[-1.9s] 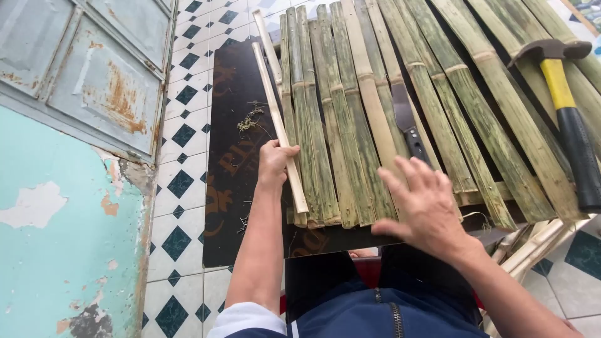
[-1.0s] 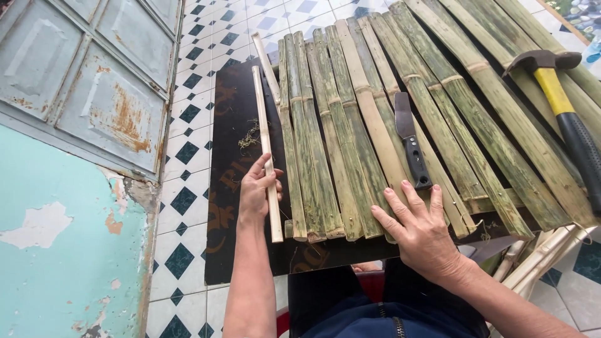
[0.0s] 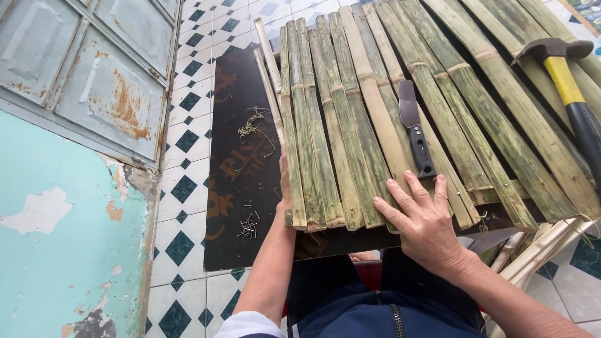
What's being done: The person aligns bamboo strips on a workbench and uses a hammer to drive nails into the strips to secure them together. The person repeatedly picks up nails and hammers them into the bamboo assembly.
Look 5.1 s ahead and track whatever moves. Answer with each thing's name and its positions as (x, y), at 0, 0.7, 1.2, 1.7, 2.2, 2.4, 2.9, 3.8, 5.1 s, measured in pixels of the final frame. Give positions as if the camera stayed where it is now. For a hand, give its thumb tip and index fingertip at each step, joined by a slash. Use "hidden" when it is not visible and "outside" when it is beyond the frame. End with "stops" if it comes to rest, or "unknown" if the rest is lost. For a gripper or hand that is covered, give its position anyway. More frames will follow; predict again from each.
narrow bamboo strip: (278, 127) (274, 160) (268, 153) (321, 161) hidden hidden hidden (334, 168) (340, 164)
wider green and pale bamboo strip: (273, 70) (270, 105) (258, 113) (307, 113) (320, 131) (310, 139) (311, 148) (333, 136) (333, 136)
short brownish bamboo strip: hidden hidden (266, 137) (316, 139) (327, 147) (327, 147) (327, 147) (330, 141) outside
left hand: (299, 167)/(285, 145) (281, 161)/(262, 137) (271, 153)/(266, 134) (326, 159)/(310, 133) (317, 157)/(316, 140) (309, 179)/(310, 154) (326, 202)/(309, 179) (353, 206)/(323, 179) (369, 242)/(341, 208)
right hand: (400, 216)/(373, 199) (402, 222)/(373, 206) (404, 228)/(373, 207) (412, 245)/(371, 196) (413, 245)/(369, 199) (390, 239)/(365, 198) (330, 216)/(339, 181) (354, 183)/(352, 167) outside

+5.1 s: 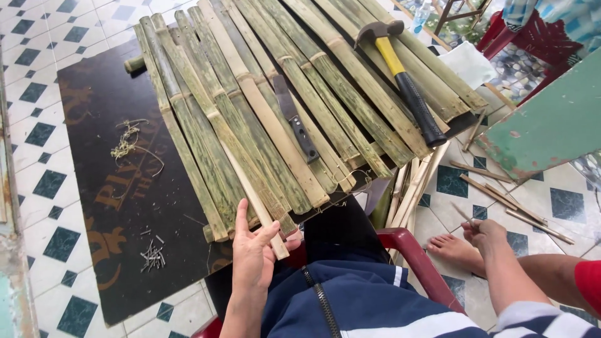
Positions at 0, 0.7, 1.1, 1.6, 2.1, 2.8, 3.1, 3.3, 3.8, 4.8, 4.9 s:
narrow bamboo strip: (230, 158) (222, 161) (226, 163) (232, 148) (228, 141) (218, 132) (187, 148) (157, 170) (162, 166) (168, 156) (169, 156)
wider green and pale bamboo strip: (225, 131) (225, 131) (229, 134) (236, 137) (235, 135) (225, 131) (197, 149) (161, 162) (164, 160) (173, 139) (174, 139)
left hand: (276, 223)/(244, 201) (274, 239)/(254, 208) (279, 234)/(263, 203) (282, 228)/(265, 199) (211, 226)/(199, 209) (231, 203)/(221, 190) (229, 192)/(228, 186) (184, 210)/(174, 198) (187, 206)/(177, 191) (183, 186)/(177, 177) (184, 196)/(177, 179)
right hand: (472, 223)/(468, 223) (383, 182)/(373, 189) (256, 190)/(258, 169) (261, 210)/(261, 171) (266, 207)/(266, 168) (253, 204)/(250, 167) (225, 227)/(217, 190) (199, 234)/(192, 225) (240, 205)/(236, 204) stops

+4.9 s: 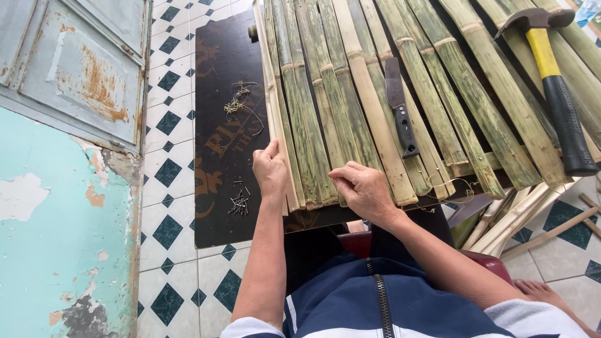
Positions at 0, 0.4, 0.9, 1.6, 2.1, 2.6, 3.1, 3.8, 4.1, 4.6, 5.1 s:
wider green and pale bamboo strip: (278, 103) (284, 111) (286, 89) (329, 114) (328, 116) (327, 108) (327, 109) (556, 67) outside (587, 223) (561, 225)
right hand: (335, 177)/(329, 180) (332, 176)/(327, 178) (319, 175)/(318, 148) (339, 172)/(338, 148) (338, 171)/(338, 148) (336, 175)/(337, 148) (336, 177)/(342, 145) (546, 159)/(555, 128) outside (543, 278)/(551, 279) outside

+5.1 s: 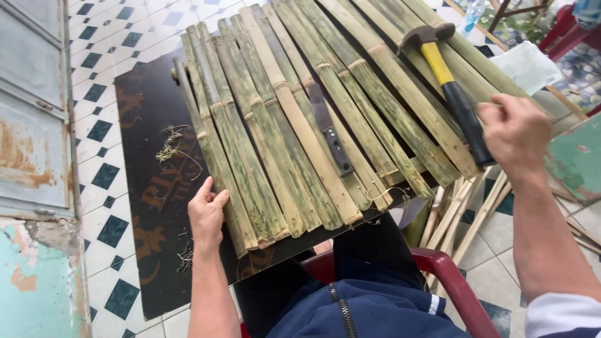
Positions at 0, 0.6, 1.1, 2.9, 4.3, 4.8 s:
knife with black handle: (328, 130) (327, 127) (522, 73) (484, 251) stops
narrow bamboo strip: (206, 153) (211, 153) (206, 156) (208, 136) (208, 169) (207, 165)
left hand: (227, 191)/(208, 178) (225, 191)/(211, 179) (226, 192)/(210, 177) (235, 191)/(223, 172) (248, 258)/(217, 225) (238, 243)/(223, 225)
right hand: (485, 104)/(489, 98) (325, 156)/(336, 128) (505, 103)/(522, 99) (566, 197)/(567, 199) (248, 248)/(233, 224) (251, 242)/(240, 220)

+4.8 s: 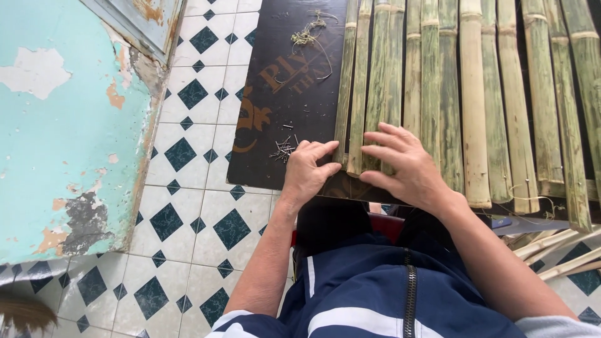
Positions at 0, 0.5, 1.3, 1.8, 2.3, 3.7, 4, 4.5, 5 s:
narrow bamboo strip: (346, 75) (352, 66) (361, 53) (361, 51) (361, 51) (361, 51) (355, 54) (355, 54) (362, 54)
bamboo slat panel: (512, 75) (512, 75) (512, 75) (512, 75) (512, 75) (512, 75) (535, 69) stops
left hand: (342, 168)/(338, 144) (351, 159)/(343, 130) (367, 158)/(359, 130) (520, 238)/(557, 198) (520, 225)/(553, 180) (510, 215)/(558, 191) (526, 218)/(555, 196) (525, 218)/(554, 196) (531, 221)/(564, 198)

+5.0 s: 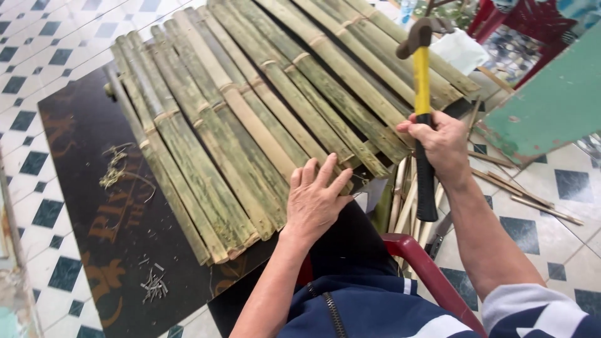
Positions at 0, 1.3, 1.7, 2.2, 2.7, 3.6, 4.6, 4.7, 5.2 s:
claw hammer with yellow and black handle: (424, 114) (428, 99) (425, 100) (470, 189) (357, 211) (334, 242) (332, 236) (334, 239) (329, 241)
narrow bamboo strip: (155, 164) (163, 164) (155, 164) (160, 168) (158, 174) (153, 173) (145, 179) stops
left hand: (350, 198)/(349, 172) (194, 197)/(164, 194) (189, 198)/(160, 196) (180, 197)/(171, 188) (175, 204)/(154, 188) (166, 208)/(150, 186) (229, 185)/(216, 162) stops
right hand: (407, 124)/(408, 120) (420, 114)/(420, 105) (415, 118)/(420, 107) (415, 141)/(408, 123) (369, 236)/(347, 209) (344, 260)/(319, 242) (330, 249)/(305, 231) stops

